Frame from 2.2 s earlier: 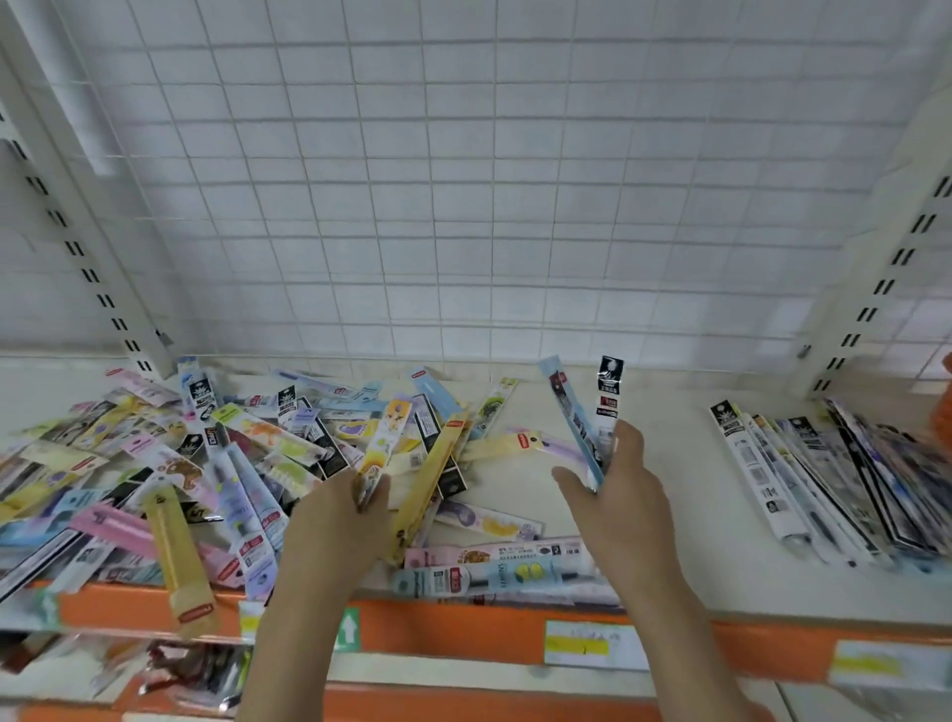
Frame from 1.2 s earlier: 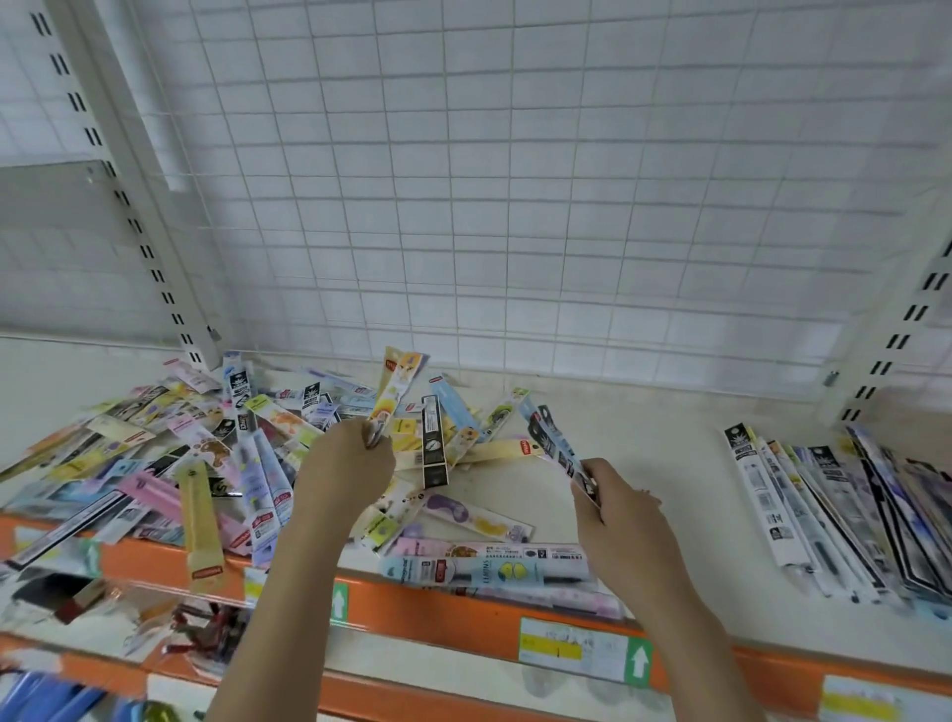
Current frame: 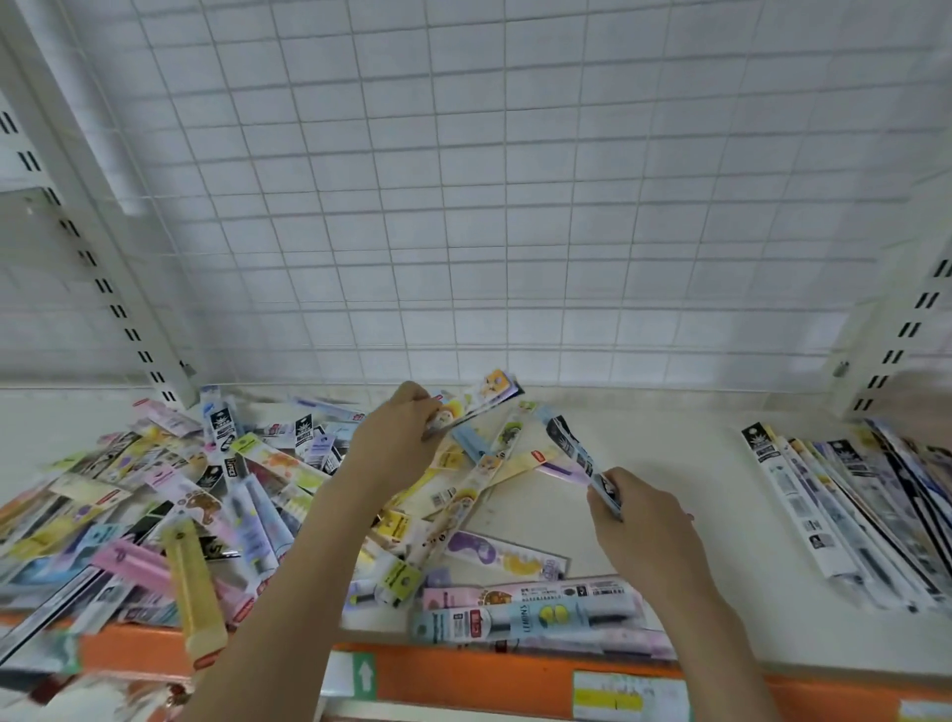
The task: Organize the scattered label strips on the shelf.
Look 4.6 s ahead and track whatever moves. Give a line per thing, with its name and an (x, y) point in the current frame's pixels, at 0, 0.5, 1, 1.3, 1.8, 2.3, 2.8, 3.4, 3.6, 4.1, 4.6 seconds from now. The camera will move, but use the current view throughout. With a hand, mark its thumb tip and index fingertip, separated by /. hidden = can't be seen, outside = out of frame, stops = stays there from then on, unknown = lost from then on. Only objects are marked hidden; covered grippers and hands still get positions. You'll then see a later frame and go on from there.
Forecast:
bunch of yellow and orange label strips: (473, 402) (475, 434) (469, 478) (449, 442) (399, 438) (436, 461) (503, 447) (488, 433) (437, 437) (356, 515) (332, 548)
bunch of blue and black label strips: (580, 459) (593, 472) (623, 485) (646, 460) (574, 465) (631, 459) (674, 469) (651, 487) (603, 511) (510, 560) (538, 532)
left hand: (446, 419)/(437, 414) (456, 456)/(429, 483) (455, 512)/(439, 534) (431, 470)/(412, 510) (407, 461)/(405, 482) (455, 494)/(419, 522) (488, 490)/(464, 487) (455, 464)/(444, 481) (406, 475)/(392, 501) (364, 540)/(328, 581) (326, 598)/(309, 623)
right hand: (596, 485)/(610, 513) (612, 498)/(620, 519) (647, 514)/(660, 551) (671, 497)/(678, 527) (602, 487)/(598, 489) (651, 481)/(656, 493) (695, 520)/(698, 456) (647, 513)/(690, 545) (607, 526)/(635, 555) (513, 628)/(563, 603) (565, 553)/(587, 565)

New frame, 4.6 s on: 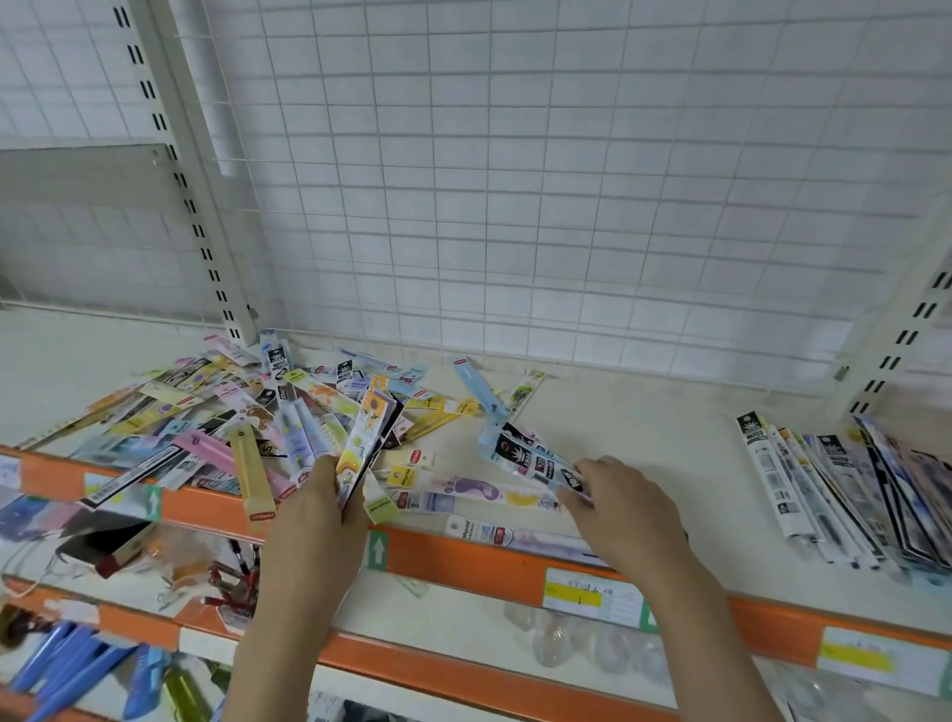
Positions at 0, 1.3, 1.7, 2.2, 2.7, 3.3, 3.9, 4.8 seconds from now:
bunch of yellow and orange label strips: (366, 442) (417, 436) (505, 446) (506, 451) (571, 393) (579, 399) (637, 411) (764, 467)
bunch of blue and black label strips: (534, 460) (600, 433) (682, 436) (682, 437) (727, 415) (785, 411) (911, 492) (941, 487)
left hand: (356, 481)/(342, 493) (400, 453)/(380, 474) (487, 468)/(465, 463) (511, 482)/(474, 483) (581, 425)/(577, 409) (628, 431)/(620, 432) (663, 436)/(660, 471) (795, 456)/(779, 472)
right hand: (554, 479)/(572, 491) (602, 468)/(621, 454) (676, 468)/(670, 474) (684, 469)/(692, 465) (698, 442)/(711, 434) (764, 427)/(767, 448) (835, 460)/(865, 405) (944, 513)/(944, 522)

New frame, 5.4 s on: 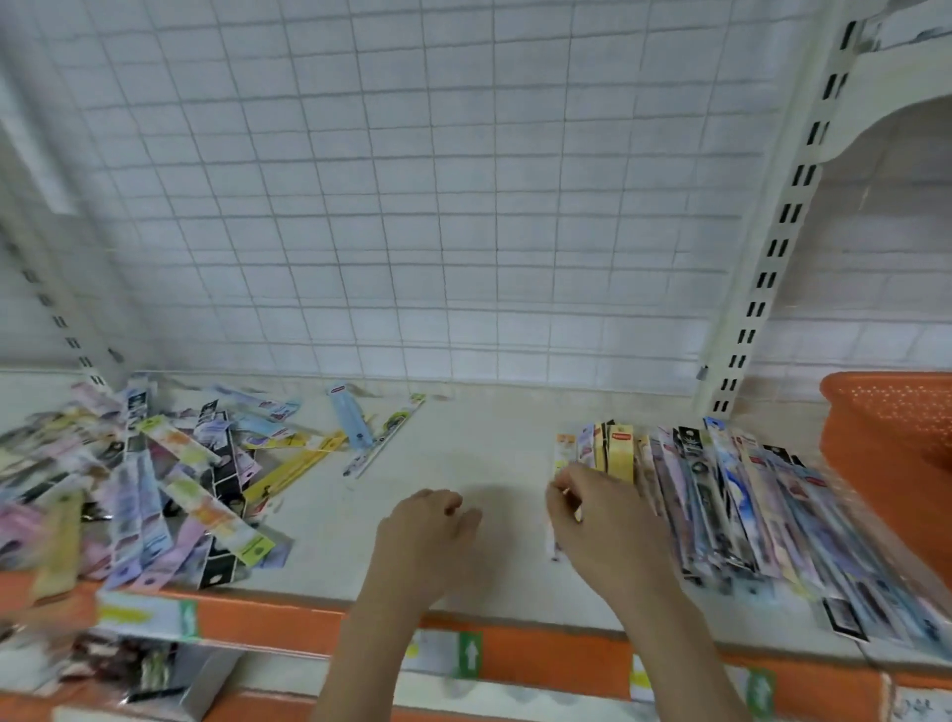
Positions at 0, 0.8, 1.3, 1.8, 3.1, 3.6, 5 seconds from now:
bunch of green and purple label strips: (385, 435) (388, 431) (400, 386) (403, 419) (206, 463) (246, 434) (316, 447)
bunch of light blue and lilac label strips: (351, 418) (351, 418) (351, 418) (358, 428) (47, 442) (69, 454) (178, 390)
left hand: (469, 503)/(455, 522) (183, 432)/(193, 430) (250, 402)/(262, 404) (347, 405)/(347, 410) (62, 444)/(56, 461) (76, 458)/(74, 472) (157, 404)/(145, 413)
right hand: (552, 476)/(550, 483) (386, 408)/(411, 424) (407, 401)/(424, 406) (410, 440)/(416, 455) (177, 491)/(218, 466) (242, 453)/(257, 463) (302, 468)/(325, 470)

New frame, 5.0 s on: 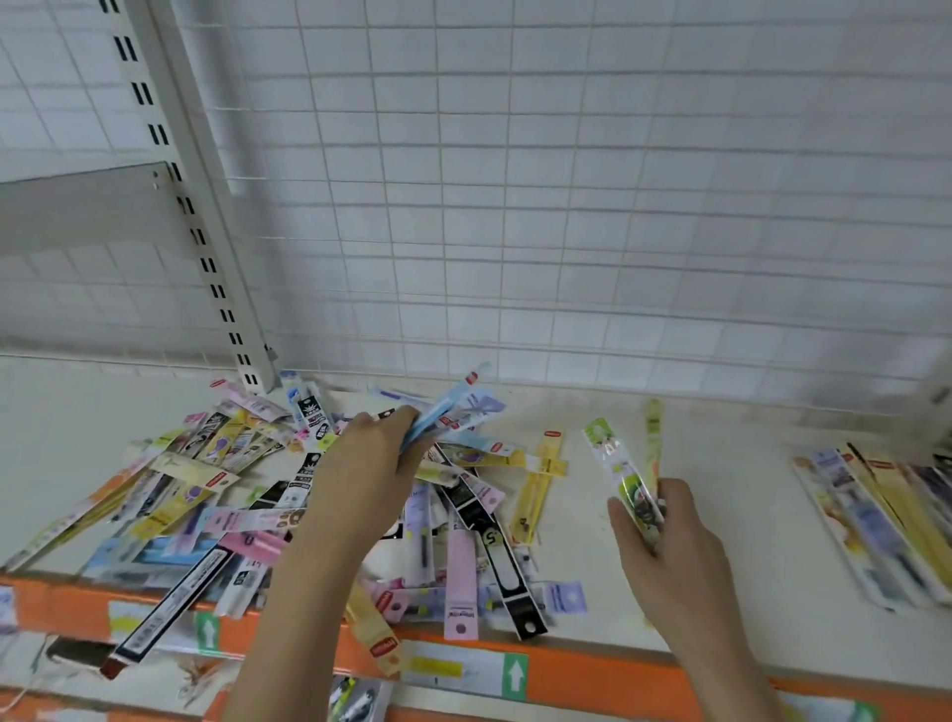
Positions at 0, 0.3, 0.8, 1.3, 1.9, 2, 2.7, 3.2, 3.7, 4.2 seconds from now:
bunch of green and purple label strips: (626, 479) (641, 478) (576, 476) (388, 428) (353, 411) (343, 418) (340, 412) (460, 435) (492, 457) (462, 460)
bunch of light blue and lilac label strips: (451, 408) (455, 395) (294, 438) (124, 432) (142, 446) (143, 449) (140, 464) (306, 524) (350, 509) (262, 442)
left hand: (432, 424)/(411, 433) (431, 437)/(406, 470) (317, 472)/(290, 513) (153, 468)/(117, 509) (167, 476)/(120, 508) (167, 479)/(121, 513) (171, 494)/(106, 523) (298, 575)/(281, 561) (329, 510)/(323, 512) (251, 475)/(218, 482)
right hand: (613, 503)/(636, 506) (633, 508)/(651, 540) (579, 504)/(604, 540) (394, 450)/(409, 457) (348, 435)/(377, 445) (341, 440)/(361, 452) (352, 434)/(364, 417) (445, 461)/(463, 480) (481, 485)/(490, 499) (465, 485)/(466, 500)

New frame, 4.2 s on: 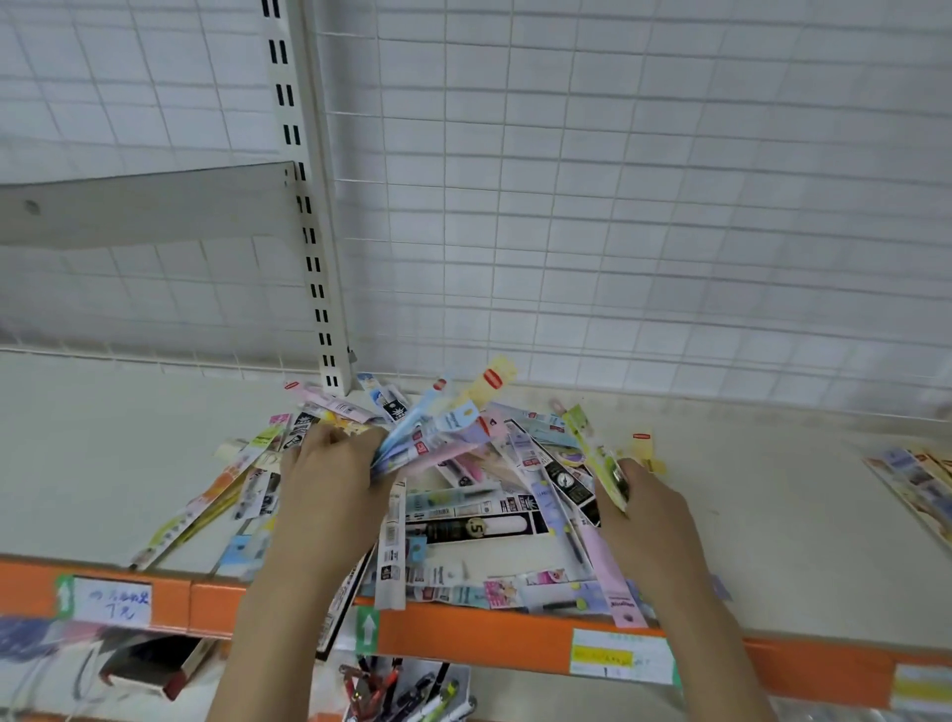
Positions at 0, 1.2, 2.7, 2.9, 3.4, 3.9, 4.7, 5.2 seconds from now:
bunch of green and purple label strips: (597, 456) (539, 437) (581, 401) (550, 409) (583, 386) (676, 414) (654, 438) (552, 422)
bunch of light blue and lilac label strips: (434, 432) (334, 426) (387, 411) (375, 400) (433, 415) (508, 410) (461, 405) (386, 400)
left hand: (403, 468)/(379, 474) (309, 467)/(313, 479) (372, 450)/(363, 460) (364, 439)/(361, 449) (435, 438)/(408, 468) (515, 438)/(487, 448) (469, 446)/(465, 463) (404, 439)/(392, 454)
right hand: (601, 480)/(605, 494) (541, 462)/(558, 466) (571, 438)/(586, 448) (552, 441)/(572, 451) (593, 415)/(598, 419) (665, 438)/(678, 460) (654, 475)/(663, 481) (564, 451)/(573, 452)

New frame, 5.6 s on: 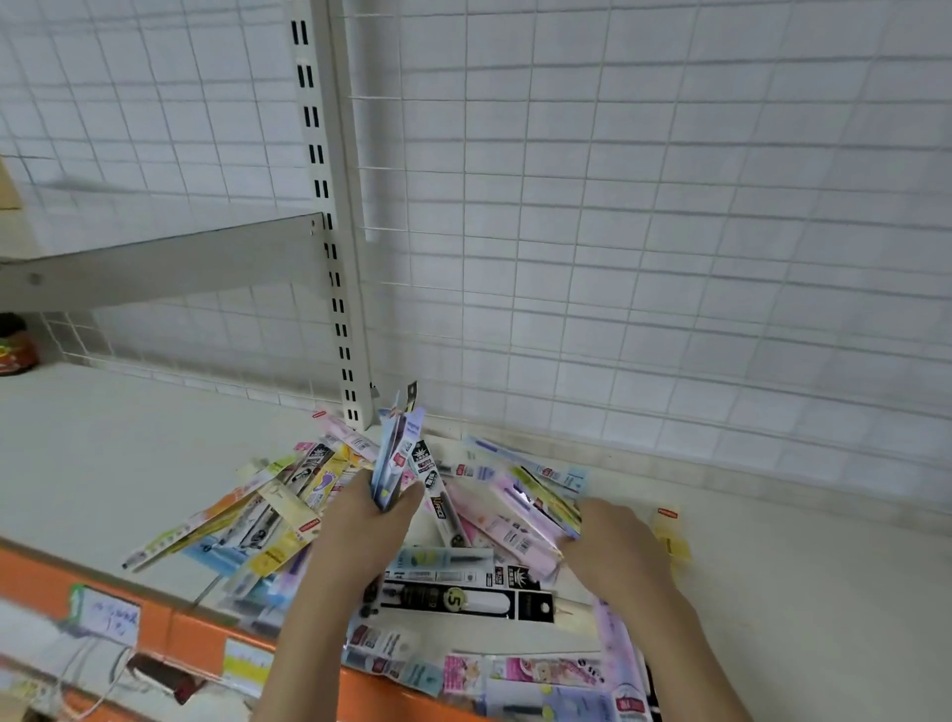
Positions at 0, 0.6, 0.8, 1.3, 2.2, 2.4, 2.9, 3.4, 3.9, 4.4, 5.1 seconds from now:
bunch of green and purple label strips: (541, 502) (627, 503) (642, 504) (632, 513) (933, 504) outside outside outside outside outside outside
bunch of light blue and lilac label strips: (396, 451) (446, 446) (447, 448) (435, 430) (558, 391) (759, 464) (868, 554) outside outside outside outside
left hand: (420, 481)/(389, 509) (455, 482)/(420, 478) (448, 485)/(417, 484) (446, 472)/(430, 481) (582, 424)/(581, 439) (770, 506)/(773, 523) (858, 592)/(850, 594) outside outside outside (624, 563)/(605, 565)
right hand: (564, 531)/(570, 531) (610, 528)/(624, 552) (617, 548)/(650, 564) (623, 563)/(646, 519) (842, 516)/(846, 524) (943, 573)/outside outside outside outside outside (802, 578)/(786, 579)

